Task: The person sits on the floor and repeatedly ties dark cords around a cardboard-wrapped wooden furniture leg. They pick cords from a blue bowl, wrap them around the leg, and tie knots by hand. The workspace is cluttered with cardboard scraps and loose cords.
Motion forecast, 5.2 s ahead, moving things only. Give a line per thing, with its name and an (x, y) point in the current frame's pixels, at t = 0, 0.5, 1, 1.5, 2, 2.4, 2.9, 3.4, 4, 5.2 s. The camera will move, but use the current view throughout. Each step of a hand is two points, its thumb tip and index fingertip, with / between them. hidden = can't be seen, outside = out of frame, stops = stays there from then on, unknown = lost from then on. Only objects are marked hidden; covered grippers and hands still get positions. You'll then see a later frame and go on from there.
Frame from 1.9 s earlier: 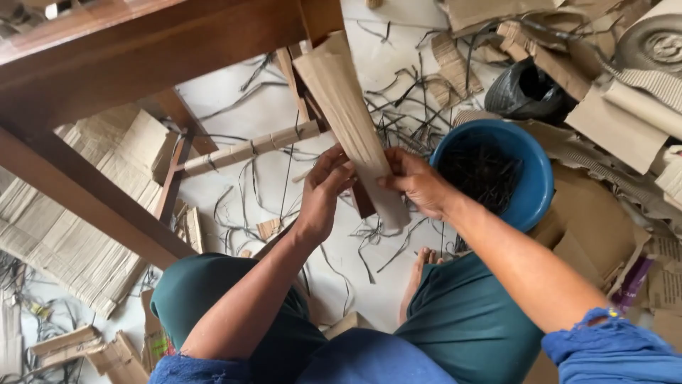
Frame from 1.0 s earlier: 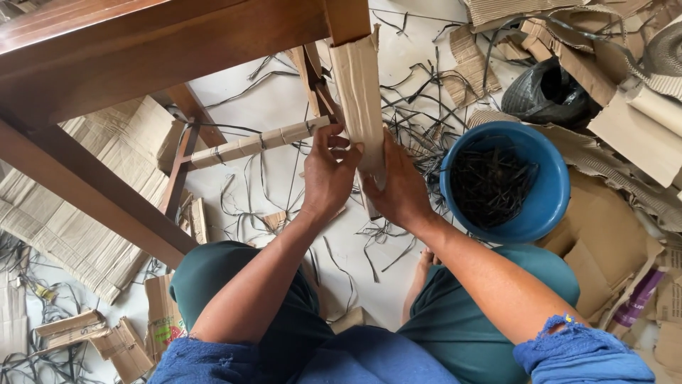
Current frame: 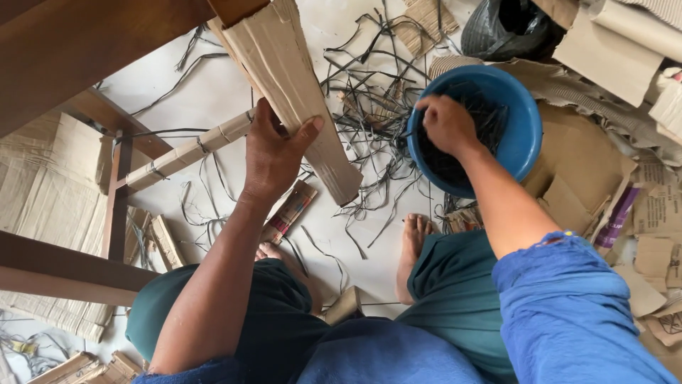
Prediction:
folded cardboard strip: (296, 98) (307, 99) (309, 99) (312, 104) (310, 98) (313, 104) (314, 103) (312, 104) (314, 104) (322, 106)
dark plastic cord: (420, 115) (486, 68) (551, 58) (523, 55) (416, 86) (410, 79) (467, 56) (430, 81) (380, 104) hidden
left hand: (320, 119)/(278, 131) (331, 121)/(291, 128) (334, 118)/(299, 123) (335, 124)/(279, 96) (381, 151)/(341, 98) (340, 127)/(343, 113) (335, 126)/(340, 121) (336, 125)/(338, 122) (338, 127)/(341, 129) (344, 140)/(354, 134)
right hand: (428, 108)/(415, 107) (491, 51)/(484, 60) (588, 19)/(568, 24) (562, 7)/(540, 17) (438, 43)/(422, 54) (449, 34)/(428, 42) (496, 18)/(478, 29) (430, 69)/(418, 25) (355, 104)/(343, 123) (468, 95)/(466, 103)

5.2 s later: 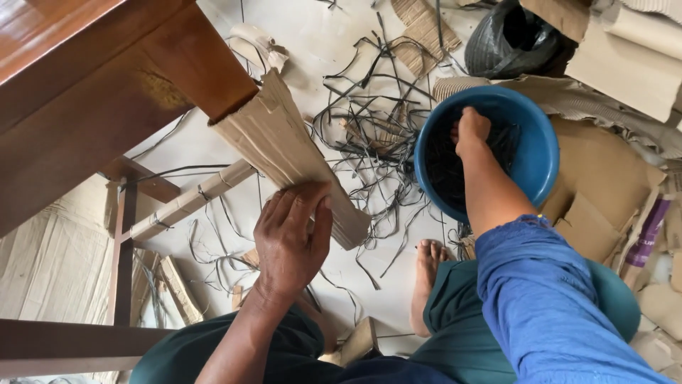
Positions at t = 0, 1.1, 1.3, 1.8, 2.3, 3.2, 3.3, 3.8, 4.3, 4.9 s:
folded cardboard strip: (295, 162) (272, 190) (278, 197) (278, 206) (276, 216) (289, 203) (290, 202) (282, 233) (277, 239) (277, 239)
dark plastic cord: hidden (312, 97) hidden hidden hidden (249, 169) (273, 151) (292, 132) (294, 125) (291, 151)
left hand: (321, 195)/(332, 188) (282, 170)/(255, 161) (284, 161)/(250, 145) (294, 162)/(255, 128) (268, 158)/(257, 147) (240, 185)/(249, 185) (259, 175)/(271, 173) (275, 155)/(281, 138) (292, 154)/(293, 137) (282, 154)/(291, 143)
right hand: (464, 110)/(464, 117) (314, 102)/(312, 94) (278, 118)/(275, 114) (287, 97)/(280, 113) (299, 105)/(300, 106) (274, 133)/(303, 111) (280, 128)/(302, 106) (289, 143)/(292, 104) (302, 147)/(283, 138) (294, 140)/(281, 125)

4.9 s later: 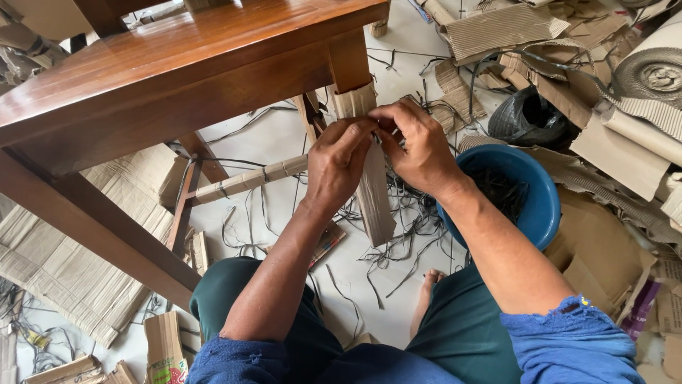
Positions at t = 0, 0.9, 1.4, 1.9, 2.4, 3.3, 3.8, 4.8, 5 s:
left hand: (369, 132)/(378, 125) (354, 118)/(357, 124) (360, 152)/(359, 128) (367, 138)/(369, 137) (345, 132)/(344, 141) (353, 137)/(350, 143) (344, 133)/(343, 142) (365, 142)/(370, 134) (366, 141)/(371, 135)
right hand: (376, 127)/(373, 113) (370, 132)/(369, 133) (369, 132)/(378, 141) (371, 123)/(381, 130) (387, 111)/(397, 128) (343, 143)/(349, 162) (396, 109)/(392, 136) (377, 122)/(370, 125) (366, 123)/(365, 126)

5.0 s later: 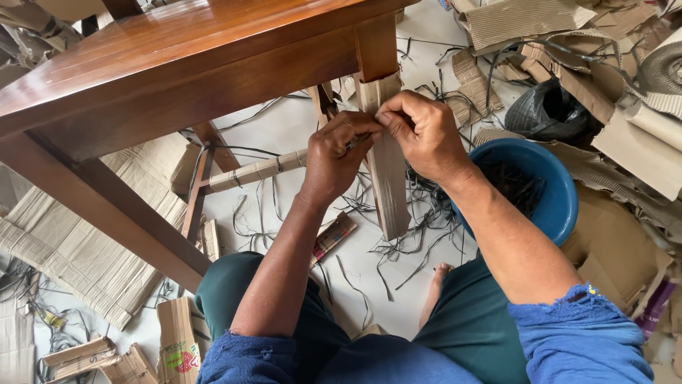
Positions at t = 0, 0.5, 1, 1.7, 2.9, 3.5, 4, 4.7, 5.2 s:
folded cardboard strip: (387, 158) (387, 158) (387, 158) (387, 158) (387, 158) (387, 158) (387, 158) (374, 130) (365, 117)
dark plastic cord: (379, 121) (365, 116) (369, 120) (367, 119) (361, 116) (364, 121) (370, 121) (385, 90) (385, 90)
left hand: (379, 131)/(384, 125) (368, 118)/(351, 102) (364, 132)/(346, 96) (364, 131)/(354, 110) (365, 126)/(373, 129) (354, 129)/(360, 132) (355, 132)/(362, 135) (376, 169)/(361, 176) (387, 173)/(366, 173)
right hand: (379, 112)/(378, 115) (372, 126)/(371, 121) (378, 119)/(376, 122) (376, 121)/(376, 123) (374, 116)/(375, 119) (390, 102)/(393, 109) (398, 104)/(397, 105) (388, 176)/(397, 169) (380, 182)/(387, 164)

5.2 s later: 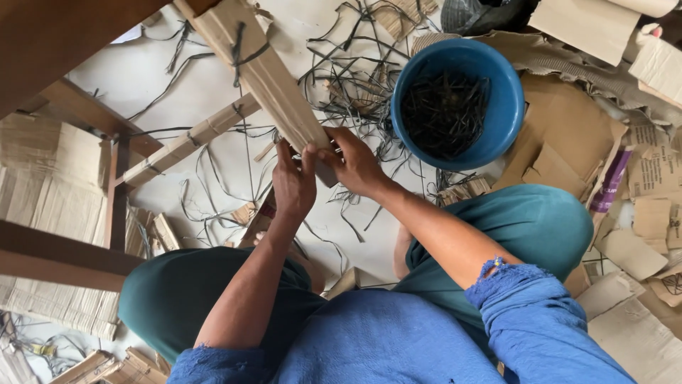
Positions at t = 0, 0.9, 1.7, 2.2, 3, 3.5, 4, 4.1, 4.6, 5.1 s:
dark plastic cord: hidden (437, 110) (377, 135) (411, 88) (381, 135) (397, 109) (446, 54) (462, 45) (356, 85) (345, 106)
left hand: (315, 143)/(299, 145) (320, 147)/(304, 157) (347, 154)/(363, 135) (320, 143)/(344, 153) (359, 170)/(359, 136) (360, 161)/(367, 180) (331, 151)/(346, 163) (291, 139)/(306, 140) (295, 128)/(304, 127) (312, 130)/(297, 101)
right hand: (315, 151)/(318, 130) (441, 121)/(441, 124) (393, 126)/(382, 131) (429, 76)/(419, 85) (412, 115)/(403, 128) (442, 68)/(433, 77) (466, 51)/(454, 55) (477, 40)/(463, 39) (373, 85)/(361, 83) (356, 105)/(348, 105)

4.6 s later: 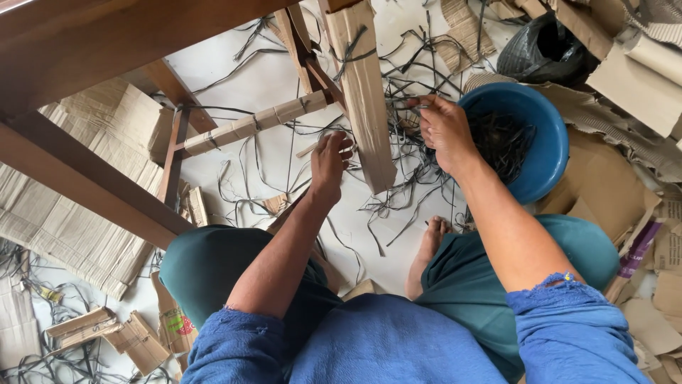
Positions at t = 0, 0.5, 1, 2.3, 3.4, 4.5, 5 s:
dark plastic cord: (407, 103) (393, 121) hidden (394, 136) (383, 148) (376, 160) (375, 149)
left hand: (340, 132)/(347, 134) (354, 137)/(346, 108) (364, 162)/(372, 139) (326, 138)/(336, 142) (379, 152)/(381, 150) (377, 170)/(372, 157) (352, 161)/(356, 176)
right hand: (423, 107)/(413, 103) (402, 122)/(395, 121) (381, 143)/(373, 148) (414, 132)/(416, 142) (392, 151)/(388, 141) (386, 153)/(385, 155) (394, 144)/(403, 149)

